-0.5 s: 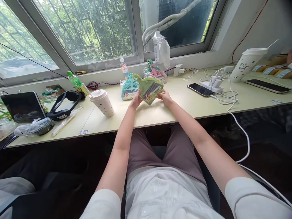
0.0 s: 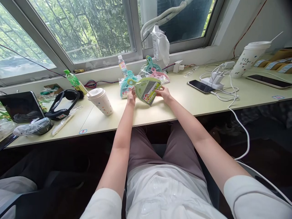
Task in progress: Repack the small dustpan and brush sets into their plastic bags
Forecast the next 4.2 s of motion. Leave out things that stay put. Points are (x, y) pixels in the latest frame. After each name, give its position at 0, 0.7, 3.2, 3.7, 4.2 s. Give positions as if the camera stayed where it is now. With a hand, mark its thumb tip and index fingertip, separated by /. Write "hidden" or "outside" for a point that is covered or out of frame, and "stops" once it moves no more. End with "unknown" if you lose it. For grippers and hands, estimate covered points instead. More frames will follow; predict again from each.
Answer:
green dustpan: (146, 89) (145, 94) (159, 101) (156, 100) (159, 97)
small green brush: (146, 89) (146, 94) (157, 102) (157, 102) (155, 98)
colorful paper label: (151, 92) (152, 94) (191, 86) stops
clear plastic bag: (139, 86) (131, 86) (121, 97) stops
left hand: (130, 86)/(135, 85) (133, 87)/(132, 89) (153, 97)/(151, 99) (149, 96)/(149, 95) (148, 93)/(150, 89)
right hand: (152, 90)/(157, 87) (153, 91)/(154, 87) (193, 82)/(199, 77) (161, 84)/(160, 83) (153, 91)/(156, 90)

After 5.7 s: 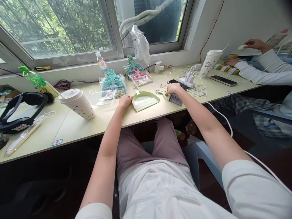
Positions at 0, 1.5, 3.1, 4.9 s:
green dustpan: (145, 100) (146, 101) (141, 91) (136, 89)
small green brush: (172, 97) (147, 100) (141, 92) (137, 91)
left hand: (132, 98)/(130, 103) (134, 99)/(135, 91) (140, 89)/(136, 80) (136, 93)/(129, 86)
right hand: (164, 97)/(168, 93) (142, 97)/(145, 94) (140, 86)/(142, 85) unknown

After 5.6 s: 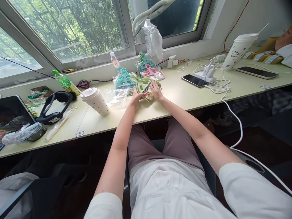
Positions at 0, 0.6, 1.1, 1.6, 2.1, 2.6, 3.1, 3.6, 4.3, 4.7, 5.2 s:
green dustpan: (145, 86) (146, 84) (145, 84) (145, 84) (147, 84) (144, 91) (143, 92) (143, 92) (145, 83) (146, 84) (144, 90)
colorful paper label: (150, 94) (150, 89) (149, 88) (149, 87) (151, 87) (149, 92) (147, 93) (147, 93) (150, 85) (150, 86) (147, 92)
clear plastic bag: (116, 97) (116, 97) (116, 97) (116, 97) (120, 89) (120, 87) (120, 91) (120, 95) (125, 71) (125, 83) (130, 84)
left hand: (146, 94)/(139, 84) (144, 92)/(139, 83) (143, 88)/(137, 82) (132, 83)/(129, 80) (130, 90)/(135, 87) (127, 92)/(123, 87) unknown
right hand: (150, 86)/(150, 79) (152, 84)/(153, 85) (150, 91)/(153, 85) (150, 92)/(152, 86) (152, 91)/(155, 86) (151, 93)/(152, 87) (150, 95)/(149, 88) (150, 94)/(150, 88) (151, 88)/(154, 82) (152, 89)/(155, 83) (149, 93)/(150, 87)

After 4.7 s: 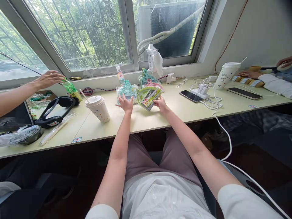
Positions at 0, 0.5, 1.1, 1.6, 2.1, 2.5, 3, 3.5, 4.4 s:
small green brush: (148, 96) (145, 102) (146, 95) (145, 96) (148, 94) (149, 93) (150, 92) (150, 92) (148, 95)
colorful paper label: (151, 98) (148, 103) (150, 98) (148, 99) (151, 97) (152, 96) (153, 95) (154, 95) (151, 97)
clear plastic bag: (128, 93) (133, 95) (143, 87) (144, 87) (147, 85) (148, 83) (148, 84) (147, 85) (143, 91)
left hand: (133, 98)/(125, 93) (138, 99)/(140, 93) (137, 95)/(135, 92) (138, 97)/(141, 96) (139, 97)/(140, 92) (141, 99)/(143, 93) (143, 97)/(145, 95) (148, 103)/(150, 101) (146, 100)/(143, 96)

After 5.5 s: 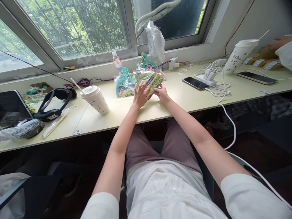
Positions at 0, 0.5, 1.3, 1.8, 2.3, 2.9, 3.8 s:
green dustpan: (148, 82) (149, 81) (148, 82) (147, 82) (144, 85) (142, 85) (140, 86)
small green brush: (150, 82) (150, 81) (149, 82) (148, 82) (146, 84) stops
colorful paper label: (155, 83) (154, 83) (152, 85) (151, 85) (150, 88) (149, 88) (149, 86)
clear plastic bag: (145, 77) (145, 76) (143, 77) (141, 76) (135, 80) (133, 84) (133, 86)
left hand: (154, 94)/(154, 87) (152, 92)/(152, 87) (143, 89)/(145, 88) (145, 89)/(146, 87) (145, 91)/(147, 88) (144, 90)/(147, 85) (147, 91)/(150, 87)
right hand: (152, 88)/(155, 84) (153, 88)/(156, 83) (152, 88)/(154, 83) (151, 88)/(153, 83) (149, 90)/(151, 84) (148, 92)/(148, 85) (148, 92)/(148, 85)

